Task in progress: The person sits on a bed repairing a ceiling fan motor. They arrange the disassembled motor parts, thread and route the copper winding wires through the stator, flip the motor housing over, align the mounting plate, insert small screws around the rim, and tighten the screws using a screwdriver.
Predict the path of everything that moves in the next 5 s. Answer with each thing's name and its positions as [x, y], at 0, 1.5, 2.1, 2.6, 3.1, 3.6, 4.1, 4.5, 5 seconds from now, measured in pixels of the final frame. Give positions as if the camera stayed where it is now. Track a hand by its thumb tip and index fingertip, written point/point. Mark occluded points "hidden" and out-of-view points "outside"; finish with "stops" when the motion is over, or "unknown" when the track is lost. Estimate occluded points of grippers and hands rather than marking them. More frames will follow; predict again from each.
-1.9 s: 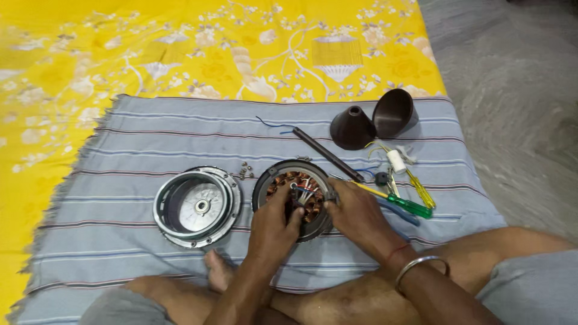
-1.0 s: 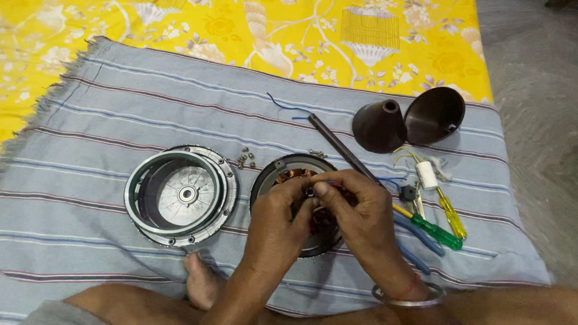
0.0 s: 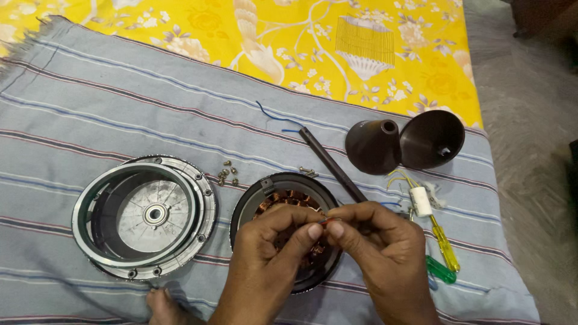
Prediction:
dark fan motor housing with copper-wound stator: [286, 233] [274, 244] [258, 241] [213, 249] [167, 252] [194, 252] [203, 250] [205, 254] [189, 262]
left hand: [318, 229]/[324, 226] [293, 214]/[296, 203] [283, 218]/[288, 205] [260, 233]/[250, 211] [237, 232]/[247, 204] [253, 233]/[262, 206] [246, 225]/[254, 216] [250, 228]/[264, 221] [255, 233]/[273, 232]
right hand: [337, 228]/[333, 218] [337, 229]/[327, 228] [338, 224]/[328, 220] [326, 220]/[314, 215] [356, 200]/[342, 189] outside [279, 220]/[275, 189] [290, 224]/[289, 212] [341, 210]/[342, 185]

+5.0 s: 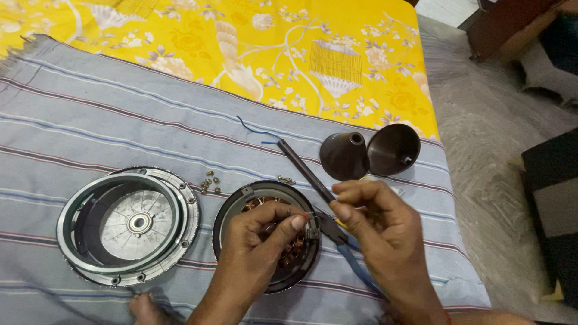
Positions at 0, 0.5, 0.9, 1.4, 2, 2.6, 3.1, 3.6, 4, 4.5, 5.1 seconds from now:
dark fan motor housing with copper-wound stator: [267, 237] [265, 238] [265, 238] [264, 238] [264, 237] [262, 236] [266, 237] [269, 238] [266, 236] [258, 244] outside
left hand: [301, 220]/[306, 221] [307, 226]/[308, 230] [306, 229]/[306, 233] [307, 232]/[308, 222] [310, 237]/[313, 228] [309, 228]/[310, 222] [301, 225]/[303, 224] [289, 225]/[289, 222] [289, 231]/[285, 217] [282, 197]/[282, 229] outside
right hand: [341, 207]/[340, 196] [316, 225]/[316, 217] [358, 199]/[360, 189] [312, 230]/[311, 215] [318, 226]/[321, 223] [328, 224]/[325, 204] [349, 202]/[347, 198] [309, 219]/[296, 216] [310, 223]/[313, 206] [309, 219]/[305, 205] outside

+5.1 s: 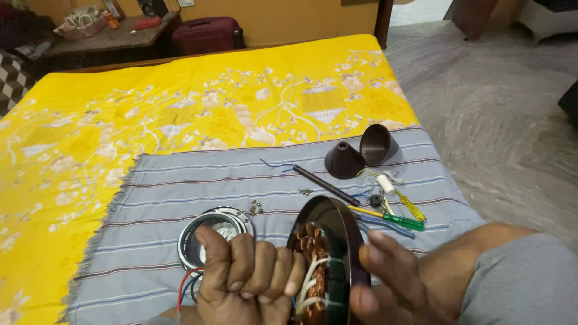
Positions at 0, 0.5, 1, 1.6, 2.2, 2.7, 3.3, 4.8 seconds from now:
dark fan motor housing with copper-wound stator: [323, 269] [328, 249] [344, 244] [338, 247] [346, 254] [354, 257] [332, 261] [316, 264]
left hand: [197, 232]/[231, 287] [190, 209]/[230, 265] [204, 206]/[246, 257] [215, 209]/[247, 260] [228, 211]/[259, 259] [238, 206]/[280, 258] [340, 202]/[374, 265] [340, 207]/[354, 242]
right hand: [337, 275]/[342, 219] [388, 263]/[372, 191] [420, 292]/[415, 232] [363, 295]/[370, 238] [367, 210]/[355, 163] [408, 220]/[359, 217] [483, 227]/[418, 210] [350, 285]/[350, 221]

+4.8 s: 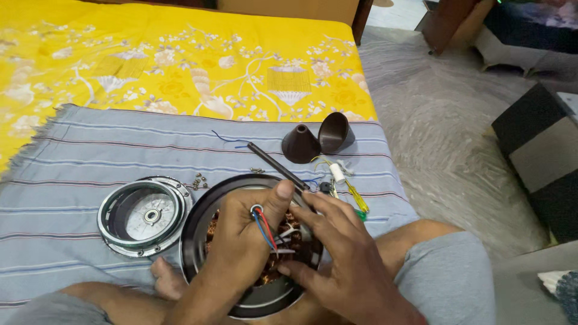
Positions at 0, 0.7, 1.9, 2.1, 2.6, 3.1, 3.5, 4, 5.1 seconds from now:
dark fan motor housing with copper-wound stator: [252, 246] [248, 226] [257, 220] stops
left hand: [286, 189]/[295, 227] [255, 189]/[266, 214] [264, 207]/[264, 198] [260, 210]/[259, 200] [258, 196]/[260, 198] [224, 176]/[229, 174] [257, 207]/[260, 202] [263, 209]/[264, 204] [263, 199]/[265, 206]
right hand: [285, 270]/[295, 206] [272, 235]/[276, 192] [272, 221]/[270, 200] [267, 220]/[264, 201] [261, 213]/[259, 207] [258, 212]/[255, 209] [265, 210]/[264, 207] [273, 204]/[272, 202] [275, 199]/[272, 203]

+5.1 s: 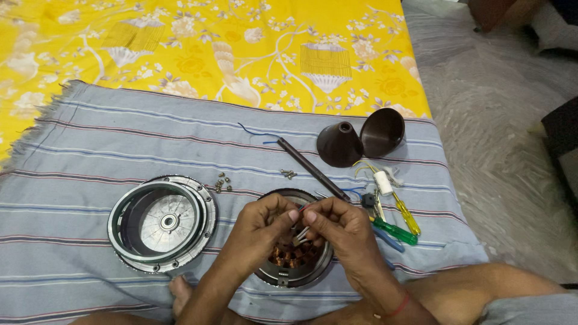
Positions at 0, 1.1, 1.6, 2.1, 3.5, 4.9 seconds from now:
left hand: [295, 213]/[297, 220] [298, 226]/[299, 225] [298, 223]/[298, 225] [300, 223]/[303, 220] [297, 226]/[298, 215] [298, 220]/[299, 223]
right hand: [311, 213]/[306, 215] [311, 217]/[307, 215] [308, 221]/[310, 215] [308, 220]/[307, 215] [309, 238]/[306, 221] [313, 232]/[317, 217]

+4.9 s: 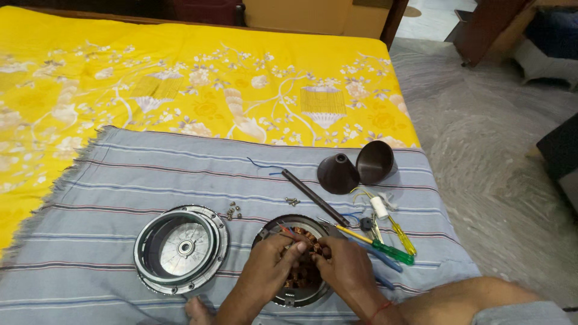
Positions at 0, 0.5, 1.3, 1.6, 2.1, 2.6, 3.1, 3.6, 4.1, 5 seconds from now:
dark fan motor housing with copper-wound stator: [294, 261] [285, 261] [280, 259] [277, 258] [279, 253] [279, 254] [275, 257] [275, 262] stops
silver-green metal rotor ring: [177, 246] [177, 246] [177, 246] [177, 246] [178, 242] [184, 238] [174, 225] [264, 239] [274, 248] [278, 257]
left hand: [302, 245]/[304, 248] [295, 240]/[291, 246] [277, 252]/[262, 227] [262, 271]/[253, 248] [159, 237]/[138, 224] [155, 237]/[145, 235] [144, 216]/[133, 208] [226, 233]/[231, 228] [246, 249]/[241, 246] [252, 259]/[245, 264]
right hand: [317, 258]/[321, 243] [309, 260]/[310, 242] [314, 237]/[306, 229] [310, 253]/[304, 242] [316, 254]/[308, 247] [305, 265]/[302, 255] [301, 255]/[296, 241] [311, 247]/[300, 229] [309, 249]/[306, 241] [310, 260]/[312, 244]

